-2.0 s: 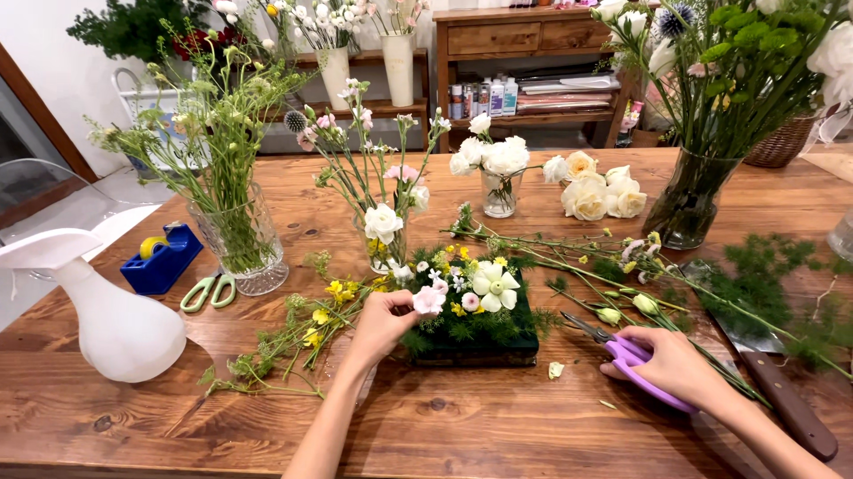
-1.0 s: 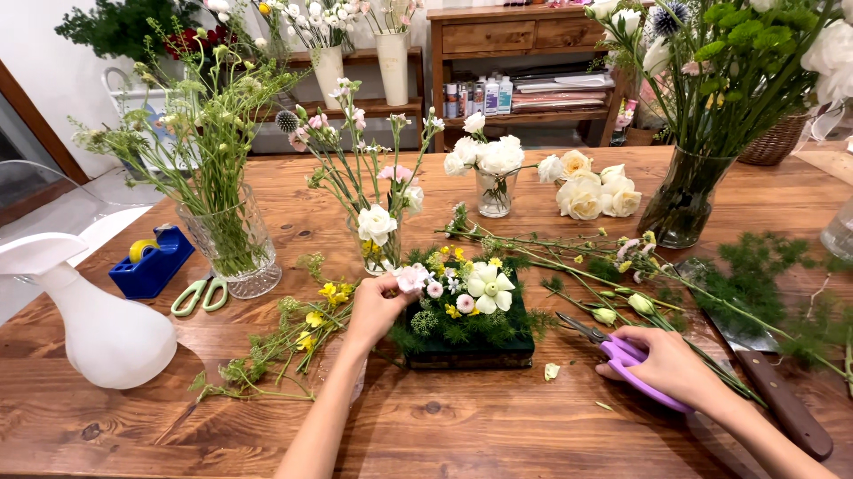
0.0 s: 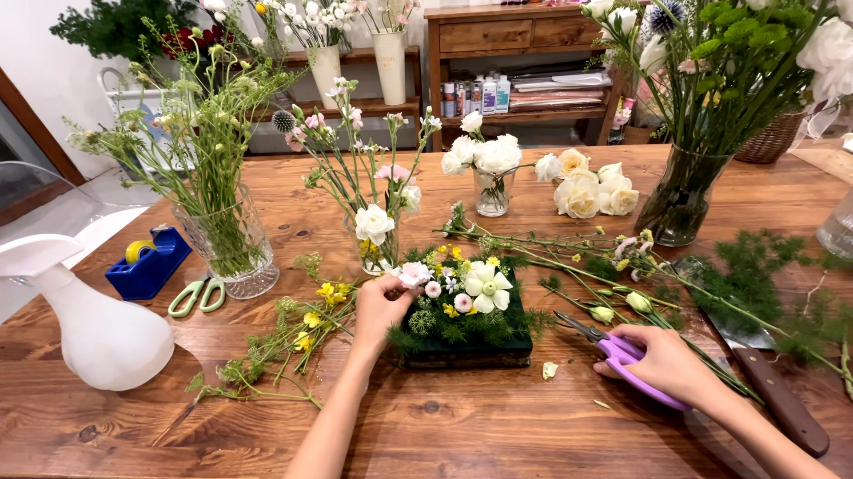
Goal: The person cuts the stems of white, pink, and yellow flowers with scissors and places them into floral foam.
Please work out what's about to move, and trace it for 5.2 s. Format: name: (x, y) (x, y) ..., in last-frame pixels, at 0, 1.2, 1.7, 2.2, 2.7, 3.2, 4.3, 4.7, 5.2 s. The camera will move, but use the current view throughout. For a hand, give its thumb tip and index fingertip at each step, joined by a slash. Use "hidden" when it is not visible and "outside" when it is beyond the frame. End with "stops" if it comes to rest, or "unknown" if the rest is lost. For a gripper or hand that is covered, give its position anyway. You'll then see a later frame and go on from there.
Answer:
pale blush carnation: (413, 274) (454, 256) (463, 264) (455, 234) (550, 233) (521, 293) stops
left hand: (422, 289)/(418, 291) (457, 273)/(449, 267) (450, 279)/(451, 278) (463, 253)/(462, 251) (530, 252)/(534, 251) (472, 242)/(476, 232) (462, 245)/(468, 236) stops
right hand: (595, 369)/(605, 346) (568, 289)/(564, 289) (478, 267)/(472, 262) (487, 256)/(482, 248) (537, 253)/(538, 240) (510, 302)/(510, 297) (501, 305)/(511, 307) stops

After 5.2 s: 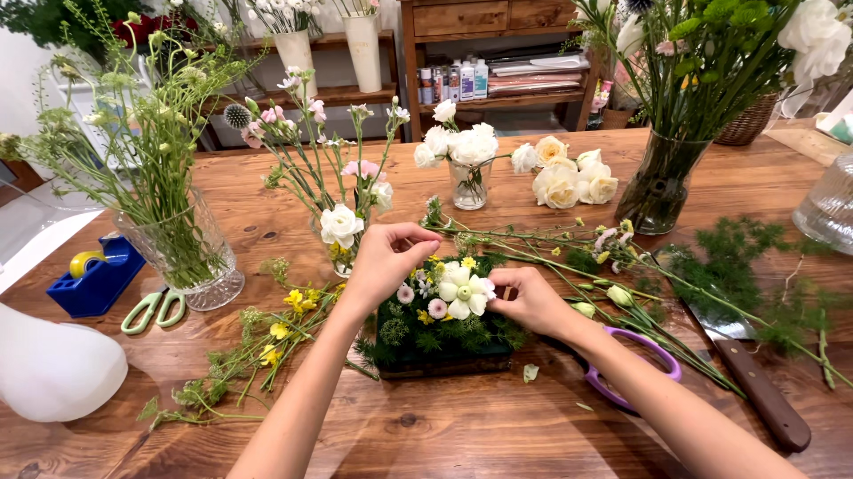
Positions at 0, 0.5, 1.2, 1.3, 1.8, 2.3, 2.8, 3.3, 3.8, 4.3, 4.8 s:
purple-handled scissors: (613, 361) (613, 361) (613, 361) (613, 361) (593, 352) (610, 263) (498, 212) (455, 213) (472, 221) (487, 225) (486, 228)
left hand: (432, 249)/(439, 237) (435, 249)/(439, 239) (427, 244)/(434, 234) (423, 238)/(428, 228) (379, 195)/(379, 185) (275, 167)/(280, 171) (309, 178)/(313, 172) (307, 170)/(305, 157) (332, 166)/(327, 144) (248, 168)/(248, 154) (271, 162)/(268, 162)
right hand: (480, 301)/(485, 300) (478, 308)/(485, 310) (492, 303)/(483, 294) (504, 296)/(496, 285) (615, 381)/(583, 327) (587, 274)/(588, 246) (490, 223)/(484, 200) (454, 226)/(447, 202) (470, 232)/(462, 207) (483, 235)/(474, 212) (485, 238)/(474, 213)

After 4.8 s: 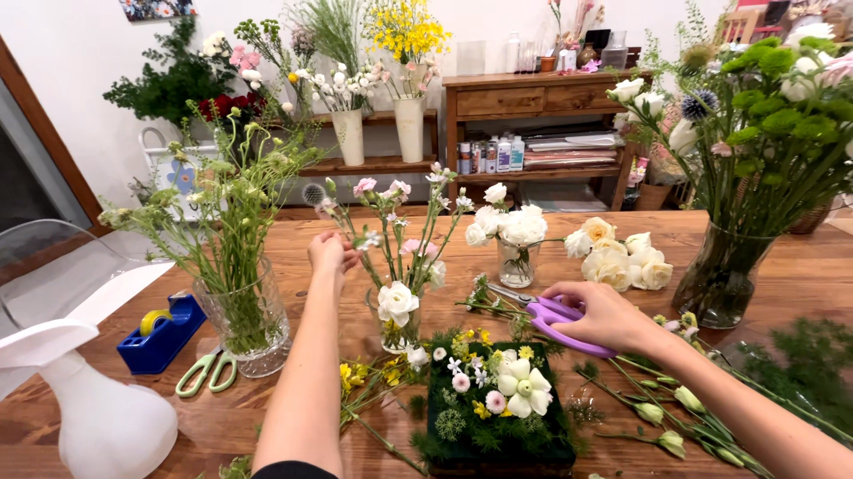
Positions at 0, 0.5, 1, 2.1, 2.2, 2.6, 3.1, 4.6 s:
purple-handled scissors: (550, 318) (552, 324) (560, 325) (832, 416) outside (813, 415) (798, 397) outside
pink carnation: (325, 208) (318, 203) (299, 214) (659, 290) (664, 293) (673, 316) (672, 324) (604, 333)
left hand: (332, 234)/(328, 233) (353, 227)/(352, 231) (340, 226)/(323, 223) (664, 294)/(657, 304) (675, 308)/(666, 322) (686, 330)/(673, 339) (685, 336)/(674, 340) (609, 352)/(602, 354)
right hand: (550, 328)/(536, 300) (552, 335)/(538, 306) (559, 338)/(545, 307) (799, 437)/(820, 383) (828, 454)/outside (815, 448)/(817, 380) (811, 433)/(801, 364) (636, 329)/(619, 329)

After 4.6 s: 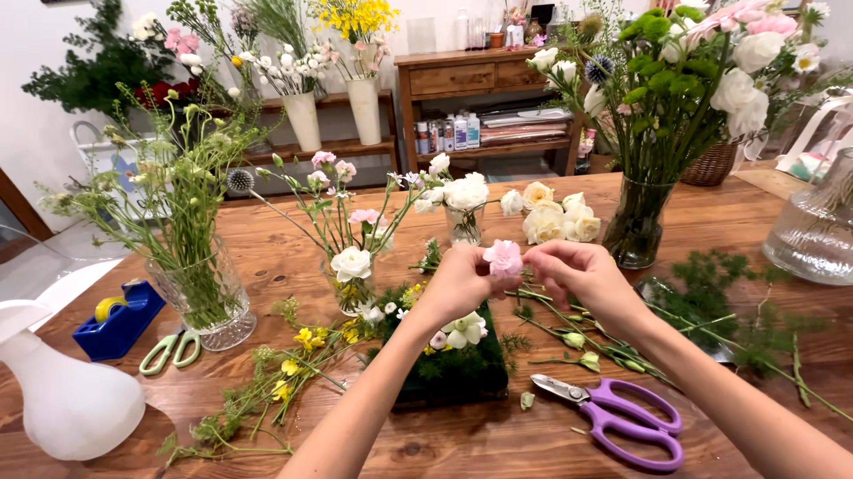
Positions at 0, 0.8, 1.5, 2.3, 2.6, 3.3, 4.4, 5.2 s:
pink carnation: (503, 258) (537, 264) (450, 217) (424, 288) (413, 270) (426, 279) (428, 292) (430, 292)
left hand: (519, 281)/(514, 284) (528, 280)/(534, 279) (464, 237)/(463, 242) (433, 306)/(425, 299) (435, 289)/(429, 287) (437, 288)/(431, 281) (420, 304)/(422, 302) (423, 308)/(426, 305)
right hand: (537, 259)/(526, 261) (583, 248)/(588, 271) (535, 281)/(534, 284) (529, 316)/(522, 312) (525, 315)/(518, 311) (517, 314)/(510, 310) (518, 312)/(509, 309) (523, 310)/(515, 306)

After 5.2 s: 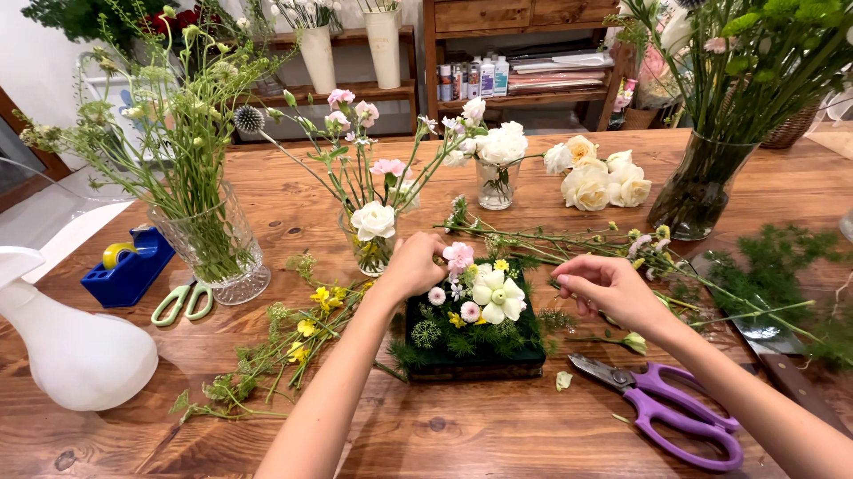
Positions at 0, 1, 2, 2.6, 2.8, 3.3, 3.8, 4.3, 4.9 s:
purple-handled scissors: (656, 404) (652, 403) (614, 249) (527, 233) (524, 238) (534, 245) (587, 256) (701, 261) (737, 295)
sprig of small white star flowers: hidden hidden hidden hidden hidden (376, 135) (237, 47) (489, 131) (615, 201)
left hand: (448, 271)/(452, 268) (413, 169)/(417, 172) (354, 165)/(358, 167) (395, 173)/(397, 169) (419, 170)/(413, 155) (389, 169)/(391, 160) (300, 87)/(299, 85) (527, 160)/(522, 168) (644, 238)/(638, 229)
right hand: (562, 281)/(553, 276) (638, 415)/(620, 373) (595, 256)/(614, 243) (525, 250)/(517, 220) (525, 254)/(516, 220) (535, 259)/(527, 229) (578, 269)/(570, 240) (673, 272)/(685, 242) (740, 319)/(734, 265)

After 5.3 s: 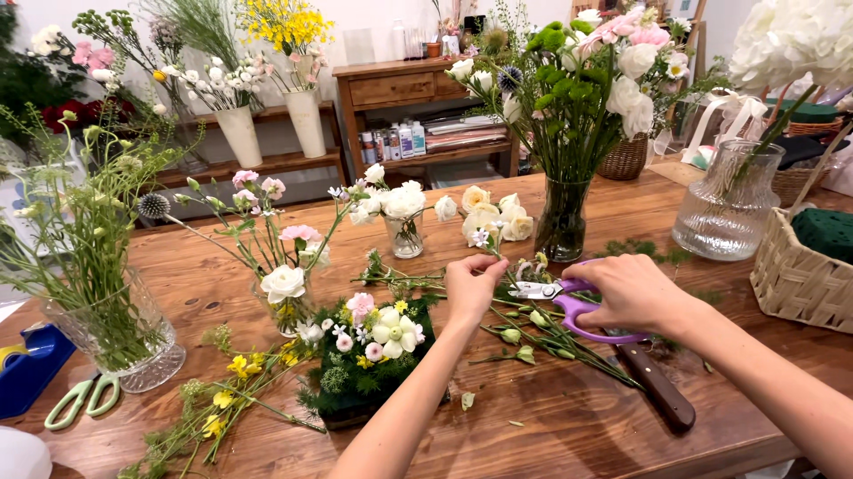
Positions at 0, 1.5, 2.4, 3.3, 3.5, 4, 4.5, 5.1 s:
purple-handled scissors: (576, 302) (546, 400) stops
sprig of small white star flowers: (486, 239) (396, 251) (384, 285) (391, 287) (388, 287) (400, 291) (393, 298) (384, 300)
left hand: (505, 263)/(500, 257) (394, 279)/(399, 268) (370, 313)/(382, 308) (370, 303)/(381, 296) (360, 293)/(367, 284) (354, 294)/(362, 286) (354, 295)/(363, 289) (356, 305)/(362, 308)
right hand: (581, 318)/(572, 283) (448, 295)/(439, 291) (414, 308)/(406, 302) (384, 307)/(381, 303) (387, 313)/(384, 309) (392, 316)/(384, 309) (384, 323)/(382, 319) (380, 325)/(395, 324)

